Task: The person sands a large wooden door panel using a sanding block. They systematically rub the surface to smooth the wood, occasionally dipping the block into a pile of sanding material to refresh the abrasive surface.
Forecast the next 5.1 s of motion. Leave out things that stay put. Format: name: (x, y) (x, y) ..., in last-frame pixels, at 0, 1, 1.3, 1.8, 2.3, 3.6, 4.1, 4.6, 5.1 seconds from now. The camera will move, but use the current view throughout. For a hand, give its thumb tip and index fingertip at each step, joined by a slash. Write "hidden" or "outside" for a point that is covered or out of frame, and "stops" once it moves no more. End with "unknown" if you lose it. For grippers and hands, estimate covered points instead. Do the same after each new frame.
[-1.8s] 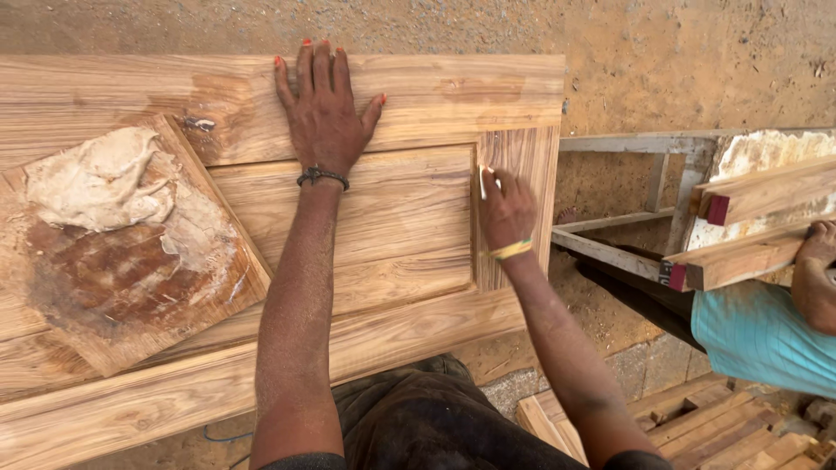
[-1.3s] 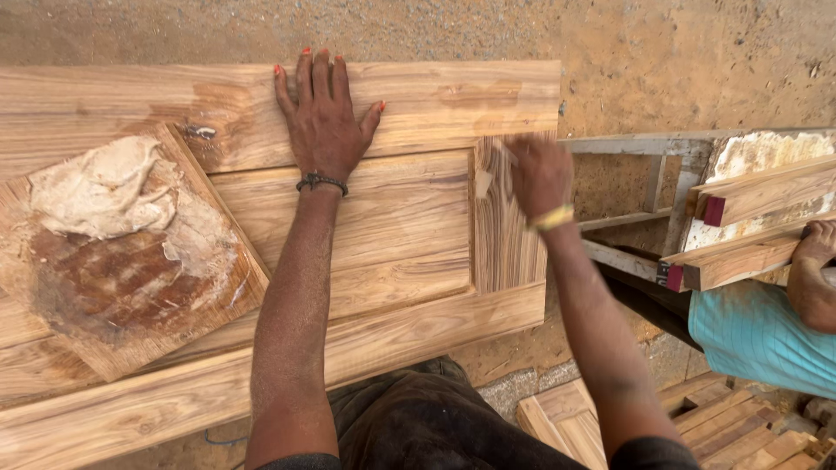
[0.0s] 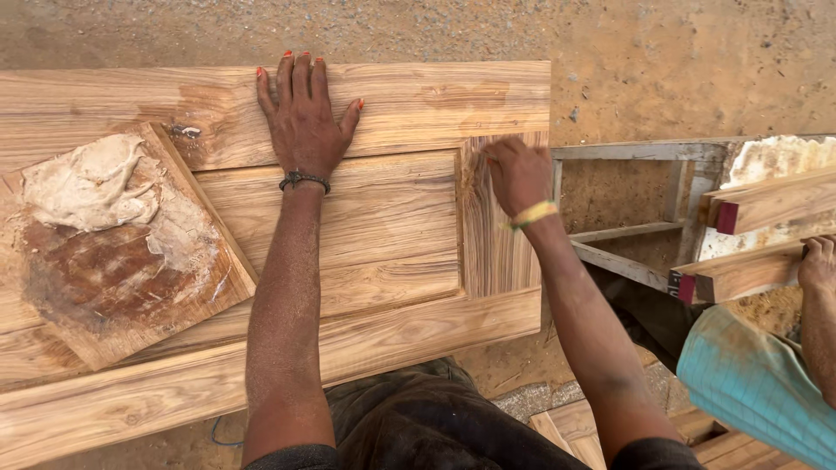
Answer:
small flat white scraper (sanding block): (486, 155) (420, 182) (407, 220) (431, 168) (400, 193) hidden (382, 239) (419, 234) (429, 218)
right hand: (491, 158)/(486, 155) (429, 198)/(419, 176) (413, 230)/(405, 210) (434, 172)/(433, 161) (406, 195)/(401, 185) (422, 183)/(412, 185) (389, 237)/(386, 235) (424, 240)/(422, 223) (439, 225)/(431, 213)

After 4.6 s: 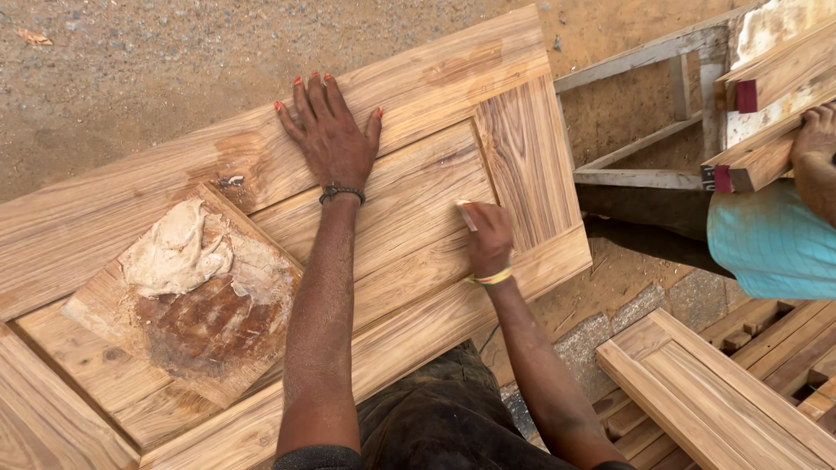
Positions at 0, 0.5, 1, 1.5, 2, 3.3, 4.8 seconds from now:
small flat white scraper (sanding block): (466, 214) (471, 196) (453, 241) (462, 248) (473, 231) (459, 213) (452, 251)
right hand: (473, 218)/(466, 204) (482, 200)/(471, 192) (468, 242)/(455, 235) (479, 245)/(464, 237) (487, 242)/(470, 230) (474, 214)/(461, 206) (459, 262)/(458, 248)

